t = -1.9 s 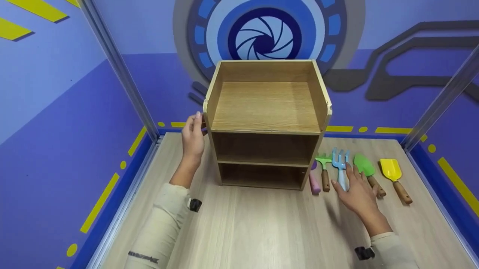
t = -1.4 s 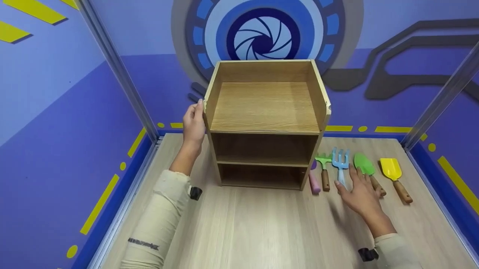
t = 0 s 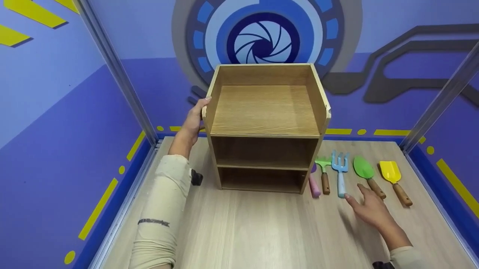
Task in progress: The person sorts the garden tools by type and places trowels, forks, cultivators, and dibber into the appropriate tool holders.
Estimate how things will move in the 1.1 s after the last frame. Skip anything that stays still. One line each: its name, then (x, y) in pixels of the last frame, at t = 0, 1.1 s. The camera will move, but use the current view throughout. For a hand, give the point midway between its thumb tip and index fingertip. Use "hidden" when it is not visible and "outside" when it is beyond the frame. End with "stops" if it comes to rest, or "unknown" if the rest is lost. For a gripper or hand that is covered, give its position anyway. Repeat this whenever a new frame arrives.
right hand: (355, 192) (386, 193)

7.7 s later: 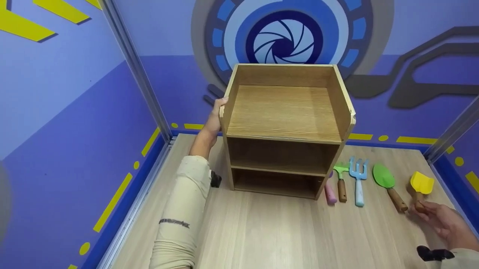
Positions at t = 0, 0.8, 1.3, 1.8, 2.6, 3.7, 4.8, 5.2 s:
yellow shovel with wooden handle: hidden (411, 176) (398, 170) (391, 165) (383, 150) (377, 129) (351, 121) (324, 123)

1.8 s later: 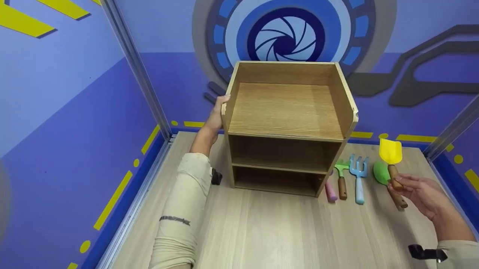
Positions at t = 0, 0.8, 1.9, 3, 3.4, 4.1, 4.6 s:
yellow shovel with wooden handle: (391, 163) (385, 148) (380, 127) (353, 119) (327, 121) (299, 116) (290, 108)
right hand: (394, 180) (391, 168) (384, 149) (360, 144) (338, 146) (309, 136) (300, 124)

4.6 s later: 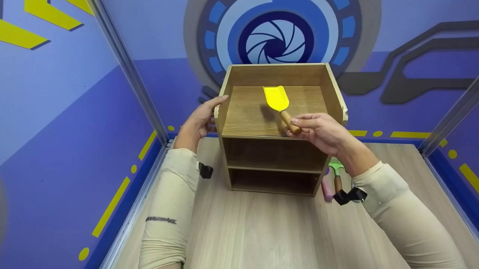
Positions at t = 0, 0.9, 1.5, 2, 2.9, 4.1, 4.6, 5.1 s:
yellow shovel with wooden handle: (281, 109) (273, 109) (266, 106) (256, 103) (245, 98) stops
right hand: (290, 125) (280, 120) (269, 117) (258, 114) (242, 110) stops

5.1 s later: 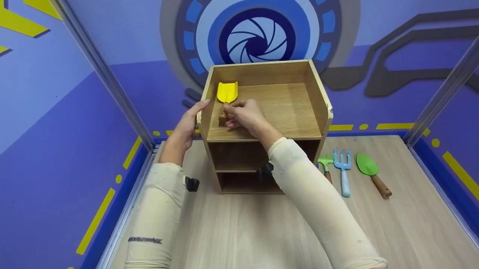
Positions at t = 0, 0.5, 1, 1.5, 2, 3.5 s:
right hand: (228, 111) (229, 111) (233, 110) (242, 118) (257, 139) (346, 168)

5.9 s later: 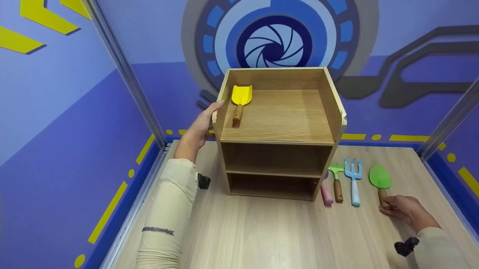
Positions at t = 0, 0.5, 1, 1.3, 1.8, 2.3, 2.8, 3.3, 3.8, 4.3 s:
green trowel with wooden handle: hidden (379, 191) (378, 191) (378, 192) (379, 191) (376, 191) (377, 180) (376, 172) (378, 160) (376, 149)

